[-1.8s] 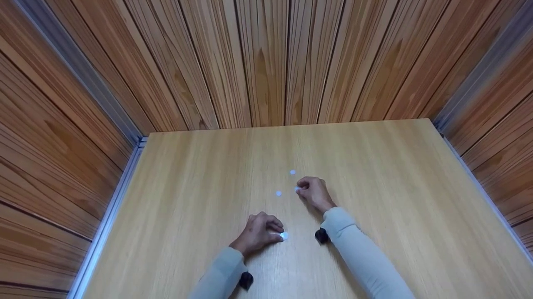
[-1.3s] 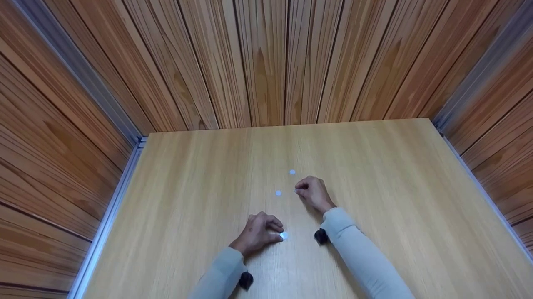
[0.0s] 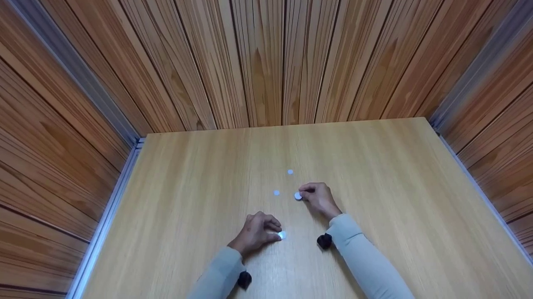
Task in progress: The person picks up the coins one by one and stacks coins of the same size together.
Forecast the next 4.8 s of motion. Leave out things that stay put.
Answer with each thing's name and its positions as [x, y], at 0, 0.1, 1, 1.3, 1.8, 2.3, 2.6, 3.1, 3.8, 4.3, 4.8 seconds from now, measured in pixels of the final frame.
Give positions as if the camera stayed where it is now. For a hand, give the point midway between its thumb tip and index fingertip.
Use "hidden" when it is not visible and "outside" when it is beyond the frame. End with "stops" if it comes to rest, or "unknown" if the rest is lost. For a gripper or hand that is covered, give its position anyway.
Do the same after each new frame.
larger silver coin: [298, 196] [298, 198] [295, 212] [295, 215] [294, 222] [291, 228] [288, 232] [286, 233] stops
right hand: [304, 194] [304, 195] [301, 209] [300, 212] [299, 219] [296, 225] [294, 228] [292, 229] [288, 231] stops

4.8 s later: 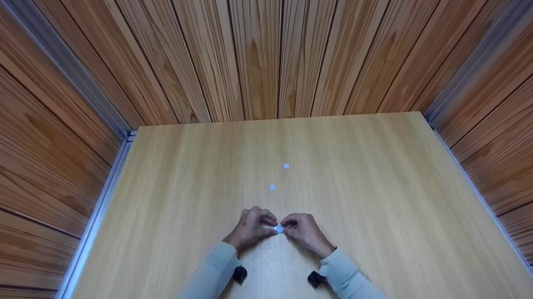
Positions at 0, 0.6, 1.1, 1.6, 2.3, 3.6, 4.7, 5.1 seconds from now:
right hand: [286, 229] [283, 228] [284, 228] [284, 229] [284, 229] [290, 219] [283, 192] [279, 187]

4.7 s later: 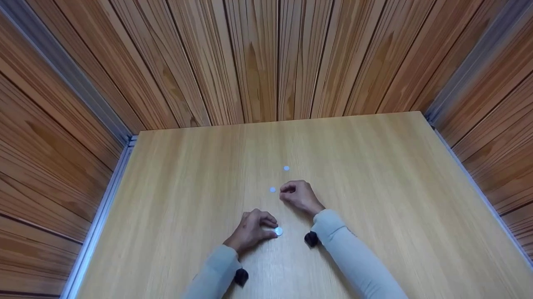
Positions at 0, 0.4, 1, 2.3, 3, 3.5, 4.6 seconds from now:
small silver coin: [272, 189] [272, 189] [273, 191] [275, 194] [280, 197] [286, 199] [296, 217]
right hand: [284, 194] [279, 190] [276, 190] [277, 194] [283, 194] [291, 197] [301, 213]

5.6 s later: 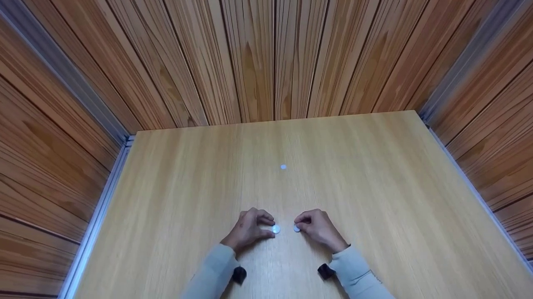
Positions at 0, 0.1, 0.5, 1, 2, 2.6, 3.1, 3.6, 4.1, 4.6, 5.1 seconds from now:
left hand: [279, 227] [279, 227] [279, 227] [279, 227] [287, 227] [294, 227] [298, 226] stops
right hand: [300, 225] [300, 225] [299, 225] [300, 225] [301, 224] [302, 222] [303, 223] [302, 224] [303, 223] [310, 204] [303, 183]

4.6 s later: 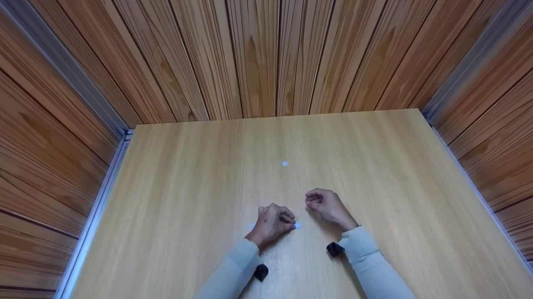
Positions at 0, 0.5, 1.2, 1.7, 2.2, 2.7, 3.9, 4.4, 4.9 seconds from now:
small silver coin: [285, 164] [285, 164] [285, 164] [284, 165] [286, 170] [294, 174] [302, 211] [299, 225] [299, 224]
right hand: [311, 202] [304, 181] [292, 168] [287, 165] [289, 171] [297, 174] [306, 209] [305, 222] [306, 225]

